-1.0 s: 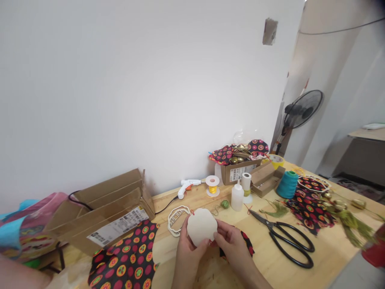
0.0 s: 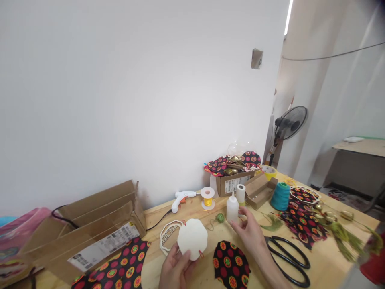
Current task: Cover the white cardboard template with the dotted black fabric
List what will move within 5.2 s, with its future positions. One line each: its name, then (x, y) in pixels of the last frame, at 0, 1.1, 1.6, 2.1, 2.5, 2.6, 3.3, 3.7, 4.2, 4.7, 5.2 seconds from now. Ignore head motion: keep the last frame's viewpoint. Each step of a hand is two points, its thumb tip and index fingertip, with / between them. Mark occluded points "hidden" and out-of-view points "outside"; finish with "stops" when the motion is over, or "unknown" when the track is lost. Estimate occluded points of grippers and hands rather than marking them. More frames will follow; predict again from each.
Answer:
white scalloped cardboard template: (192, 238) (183, 239) (184, 239) (185, 241) (188, 244) (188, 245) (193, 247) (199, 250) (205, 251) stops
translucent white glue bottle: (232, 209) (205, 183) (205, 202) (209, 208) (207, 209) (207, 209) (209, 197) (214, 203) (217, 202) (216, 206) (214, 210)
left hand: (192, 248)/(182, 232) (178, 241)/(177, 236) (179, 241)/(179, 234) (182, 241)/(182, 231) (185, 243)/(187, 235) (186, 244)/(187, 235) (190, 247)/(190, 236) (197, 249)/(196, 237) (202, 251)/(201, 238) stops

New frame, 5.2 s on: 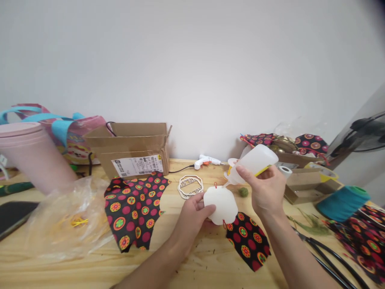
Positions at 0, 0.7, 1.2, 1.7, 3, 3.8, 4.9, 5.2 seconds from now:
white scalloped cardboard template: (220, 205) (221, 206) (222, 207) (223, 207) (222, 204) (214, 196) stops
translucent white glue bottle: (253, 164) (253, 164) (252, 164) (247, 167) (250, 166) (253, 164) (245, 168) (244, 169)
left hand: (219, 204)/(217, 193) (220, 206)/(218, 194) (220, 206)/(219, 194) (221, 206)/(221, 194) (221, 204)/(220, 191) (214, 198)/(208, 185) (215, 199)/(212, 187) (215, 199)/(212, 186)
right hand: (238, 167)/(248, 163) (237, 168)/(248, 162) (235, 169)/(246, 164) (230, 172)/(241, 166) (234, 169)/(245, 164) (235, 168)/(251, 158) (227, 173)/(243, 160) (227, 174)/(242, 160)

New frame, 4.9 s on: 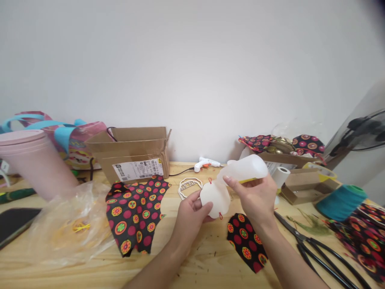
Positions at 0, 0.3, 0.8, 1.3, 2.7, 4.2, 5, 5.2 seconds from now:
right hand: (226, 175)/(242, 162) (226, 176)/(240, 162) (228, 174)/(243, 163) (229, 174)/(243, 162) (224, 178)/(241, 163) (221, 181)/(238, 163) (225, 177)/(239, 166) (228, 175)/(241, 166)

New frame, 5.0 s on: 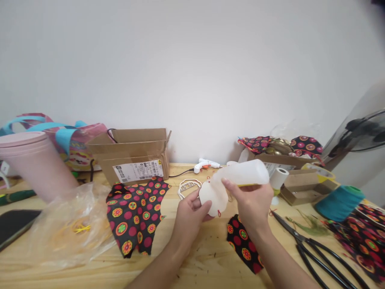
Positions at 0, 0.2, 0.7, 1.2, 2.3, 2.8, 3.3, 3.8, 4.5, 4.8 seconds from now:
translucent white glue bottle: (242, 174) (244, 174) (241, 175) (239, 177) (241, 176) (238, 178) (234, 179) (233, 180) (235, 178) (231, 180)
right hand: (225, 178)/(238, 167) (228, 176)/(241, 168) (223, 179)/(239, 166) (221, 181)/(237, 166) (223, 180)/(239, 164) (220, 184)/(235, 167) (217, 184)/(230, 170) (216, 185)/(229, 170) (218, 183)/(230, 170) (215, 186)/(228, 171)

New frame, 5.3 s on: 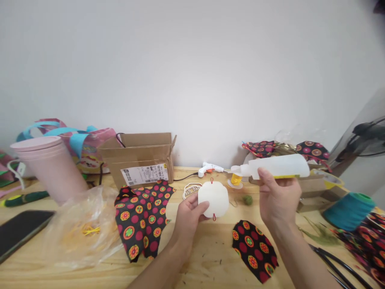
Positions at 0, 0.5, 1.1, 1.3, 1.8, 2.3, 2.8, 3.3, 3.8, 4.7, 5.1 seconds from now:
white scalloped cardboard template: (213, 199) (220, 207) (222, 211) (222, 211) (222, 210) (215, 200) (217, 202) stops
translucent white glue bottle: (276, 167) (248, 184) (245, 186) (245, 186) (245, 185) (279, 172) (266, 183) (263, 186) stops
left hand: (212, 200)/(209, 189) (220, 204)/(219, 195) (221, 207)/(221, 199) (223, 207)/(222, 199) (223, 208)/(222, 198) (214, 200)/(212, 191) (219, 201)/(214, 191) (223, 204)/(219, 197) (223, 205)/(221, 199) (221, 203)/(218, 197) (220, 203)/(218, 197)
right hand: (258, 167)/(269, 158) (232, 189)/(242, 171) (228, 192)/(238, 180) (227, 192)/(238, 180) (226, 193)/(236, 181) (269, 172)/(278, 164) (247, 188)/(255, 173) (243, 191)/(256, 171) (244, 192)/(256, 172) stops

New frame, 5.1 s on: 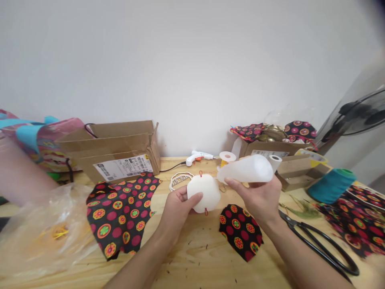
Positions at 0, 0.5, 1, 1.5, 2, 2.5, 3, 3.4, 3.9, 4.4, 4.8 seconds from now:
white scalloped cardboard template: (203, 193) (199, 190) (199, 189) (193, 186) (194, 186) (193, 185) (192, 185) (191, 185) (191, 184) (191, 184) (186, 182)
translucent white glue bottle: (246, 170) (244, 172) (244, 170) (240, 175) (242, 172) (237, 175) (235, 179) (234, 180) (235, 180) (244, 173) (251, 168)
left hand: (204, 192)/(203, 186) (201, 189)/(199, 182) (199, 188)/(198, 181) (194, 185)/(195, 178) (193, 184)/(194, 178) (193, 184)/(193, 177) (193, 183)/(192, 177) (192, 183)/(192, 177) (191, 184)/(192, 178) (190, 183)/(190, 177) (187, 184)/(185, 175)
right hand: (227, 179)/(238, 160) (225, 180)/(235, 168) (225, 180)/(235, 165) (222, 183)/(232, 170) (222, 183)/(233, 172) (220, 186)/(229, 174) (218, 188)/(226, 175) (216, 191)/(225, 178) (214, 193)/(222, 179) (224, 182)/(235, 168) (234, 173)/(246, 159)

